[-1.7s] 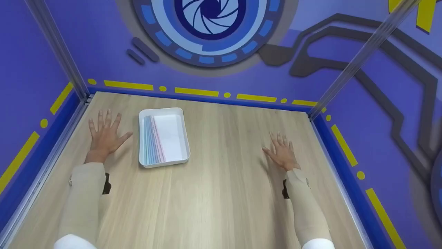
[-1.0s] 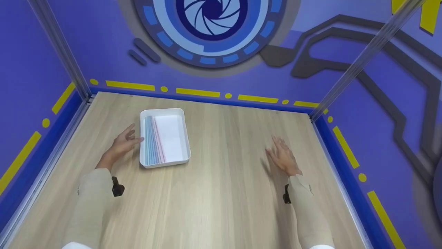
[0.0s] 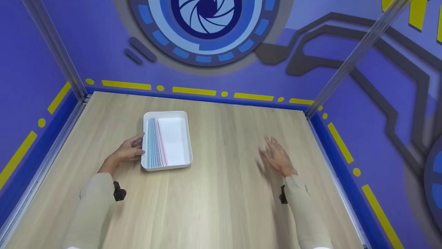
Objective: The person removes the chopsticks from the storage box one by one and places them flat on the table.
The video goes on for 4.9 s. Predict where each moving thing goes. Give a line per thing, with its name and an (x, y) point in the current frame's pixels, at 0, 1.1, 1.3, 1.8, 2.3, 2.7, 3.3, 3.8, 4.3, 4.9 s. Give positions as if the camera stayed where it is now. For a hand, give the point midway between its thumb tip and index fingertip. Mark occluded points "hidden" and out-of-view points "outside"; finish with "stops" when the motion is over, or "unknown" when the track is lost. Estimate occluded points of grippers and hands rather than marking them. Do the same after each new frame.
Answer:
white rectangular tray: (166, 140) (189, 154) (193, 156) (200, 161) stops
pink chopstick: (162, 142) (162, 142) (162, 142) (162, 142) (162, 142) (162, 142) (200, 164) (203, 164) stops
left hand: (148, 145) (170, 157) (175, 159) (181, 163) stops
right hand: (266, 147) (247, 143) (243, 143) (234, 145) (217, 148) (202, 158) (201, 160) (203, 161) (205, 159) (206, 157)

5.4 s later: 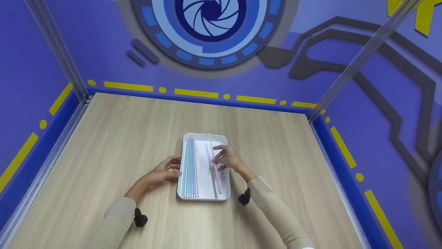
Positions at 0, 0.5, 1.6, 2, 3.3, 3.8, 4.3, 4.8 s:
pink chopstick: (215, 163) (226, 162) (235, 167) stops
right hand: (215, 158) (226, 156) (236, 162) (235, 164) (235, 159) (211, 161) (200, 164) (200, 164)

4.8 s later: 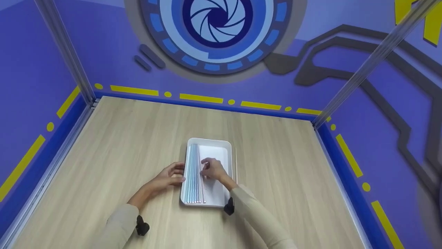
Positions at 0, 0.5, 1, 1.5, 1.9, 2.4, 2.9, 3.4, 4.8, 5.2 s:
pink chopstick: (202, 174) (204, 173) (205, 173) (207, 174) (212, 174) (223, 174) (236, 171) (242, 171) (244, 175) (244, 175)
right hand: (204, 170) (205, 170) (204, 170) (209, 168) (213, 167) (225, 167) (237, 167) (243, 167) stops

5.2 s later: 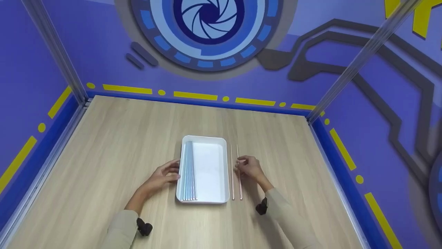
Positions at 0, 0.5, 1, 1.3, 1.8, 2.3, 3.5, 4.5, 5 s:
pale green chopstick: (194, 171) (194, 171) (194, 171) (194, 171) (196, 170) (204, 170) (212, 164) (231, 166) (242, 169)
right hand: (240, 164) (222, 156) (201, 164) (197, 164) (198, 164) (203, 165) (213, 157) (233, 157) (244, 162)

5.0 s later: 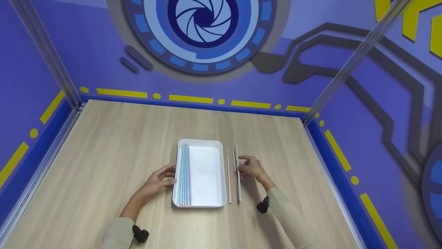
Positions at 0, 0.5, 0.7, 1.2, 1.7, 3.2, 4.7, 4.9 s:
right hand: (240, 165) (244, 169) (243, 169) (243, 169) (243, 169) (203, 167) (196, 171) (198, 172)

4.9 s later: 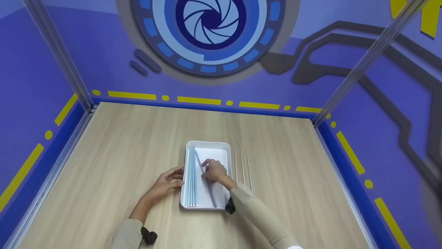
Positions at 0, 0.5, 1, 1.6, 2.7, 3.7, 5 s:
lavender chopstick: (205, 178) (207, 177) (208, 173) (223, 172) (249, 177) (256, 178) (256, 178)
right hand: (206, 174) (206, 173) (209, 166) (223, 164) (252, 169) (258, 172) (230, 164)

